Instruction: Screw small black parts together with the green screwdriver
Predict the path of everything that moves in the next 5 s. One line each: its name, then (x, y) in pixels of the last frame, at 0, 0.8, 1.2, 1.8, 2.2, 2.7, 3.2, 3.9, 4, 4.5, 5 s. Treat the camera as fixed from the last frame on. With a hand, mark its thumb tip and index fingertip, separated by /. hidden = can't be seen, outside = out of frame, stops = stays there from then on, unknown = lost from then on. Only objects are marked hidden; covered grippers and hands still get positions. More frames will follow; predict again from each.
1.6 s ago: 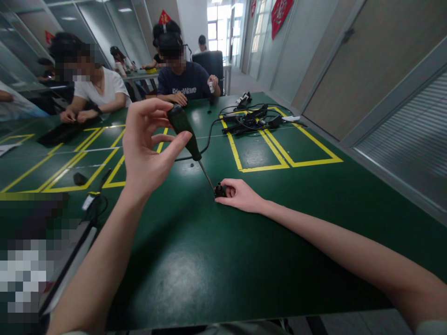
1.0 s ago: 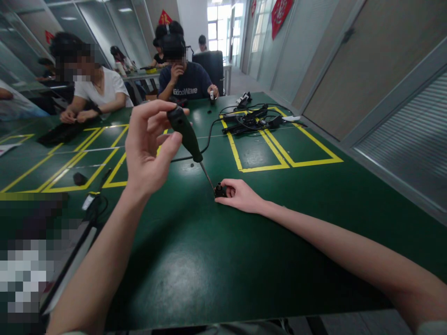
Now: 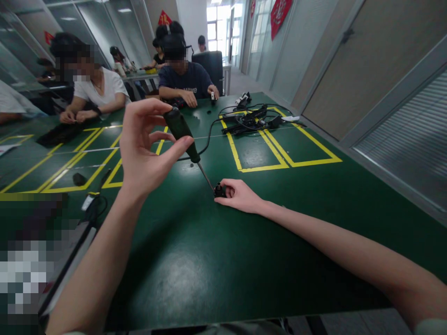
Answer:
green-handled screwdriver: (189, 148) (188, 146) (188, 147) (190, 146) (189, 147) (190, 146) (186, 148) (185, 150) (182, 151) (184, 150) (158, 142)
left hand: (193, 143)/(171, 111) (189, 142)/(170, 109) (187, 139)/(167, 108) (180, 136)/(171, 109) (181, 134)/(165, 113) (179, 130)/(168, 113) (169, 127)/(171, 105) (180, 130)/(167, 99) (184, 131)/(169, 107) (177, 133)/(165, 97) (144, 122)/(127, 87)

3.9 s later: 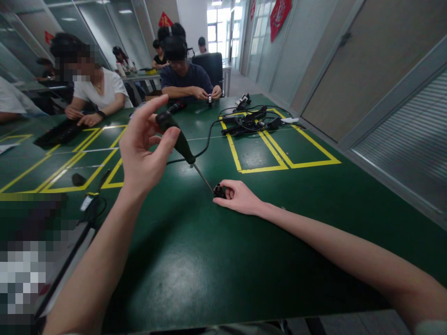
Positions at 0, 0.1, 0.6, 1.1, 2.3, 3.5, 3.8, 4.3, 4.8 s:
green-handled screwdriver: (185, 151) (182, 152) (184, 151) (158, 142) (180, 153) (186, 153) stops
left hand: (180, 131)/(168, 100) (184, 132)/(169, 108) (177, 134)/(165, 98) (144, 123)/(127, 88) (171, 136)/(162, 103) (179, 136)/(172, 108) (184, 137)/(174, 109) (180, 136)/(172, 108) (178, 134)/(171, 107)

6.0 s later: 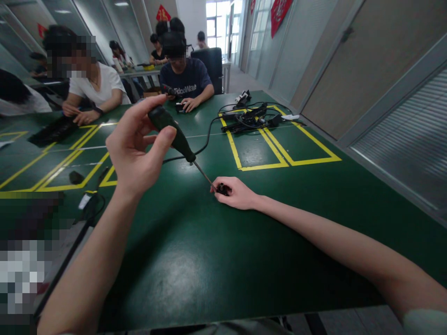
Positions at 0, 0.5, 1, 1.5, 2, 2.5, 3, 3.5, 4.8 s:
left hand: (178, 136)/(164, 98) (179, 133)/(165, 98) (184, 137)/(172, 103) (182, 135)/(170, 101) (178, 131)/(165, 99) (178, 132)/(167, 98) (177, 131)/(165, 98) (178, 131)/(167, 98) (178, 133)/(168, 97)

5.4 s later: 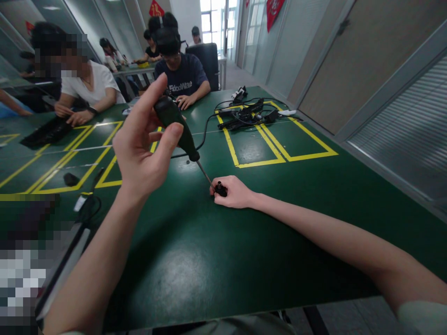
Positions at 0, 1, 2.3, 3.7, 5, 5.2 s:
left hand: (184, 136)/(163, 81) (192, 130)/(192, 86) (186, 128)/(179, 77) (201, 135)/(199, 90) (193, 136)/(183, 83) (197, 139)/(190, 91)

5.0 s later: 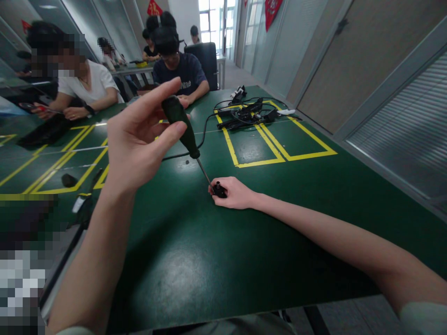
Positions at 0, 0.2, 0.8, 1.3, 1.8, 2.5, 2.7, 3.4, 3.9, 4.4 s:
green-handled screwdriver: (189, 141) (187, 142) (188, 141) (187, 140) (184, 139) (162, 129) (150, 129) (176, 157) (182, 163) (181, 161)
small black plastic housing: (220, 191) (220, 191) (220, 190) (219, 190) (220, 189) (220, 188) (220, 190) (222, 188) (220, 184) (231, 167)
left hand: (193, 136)/(183, 82) (196, 139)/(189, 90) (194, 132)/(181, 92) (190, 132)/(174, 91) (192, 142)/(178, 94) (162, 124)/(125, 72) (140, 119)/(109, 87) (159, 159)/(145, 163) (164, 160)/(151, 164) (162, 160)/(150, 163)
right hand: (213, 198)/(210, 196) (213, 198)/(210, 196) (213, 197)/(210, 195) (212, 197)/(210, 194) (211, 194)/(212, 195) (213, 195)/(211, 195) (213, 198)/(206, 188) (218, 198)/(216, 191) (218, 193)/(215, 186) (229, 175)/(223, 165)

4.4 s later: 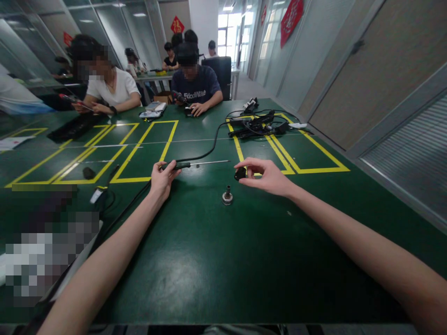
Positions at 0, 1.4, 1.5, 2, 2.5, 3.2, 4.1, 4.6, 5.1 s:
small black plastic housing: (241, 174) (237, 198) (238, 198) (238, 198) (237, 196) (235, 196) (311, 160) (314, 164) hidden
black shaft with silver ring base: (228, 196) (228, 196) (228, 196) (228, 196) (227, 196) (229, 192) (306, 156) stops
right hand: (239, 181)/(233, 171) (226, 215)/(220, 187) (233, 206)/(225, 181) (233, 218)/(226, 183) (226, 216)/(222, 194) (220, 203)/(224, 196) (294, 162)/(302, 161) (307, 168)/(310, 167) unknown

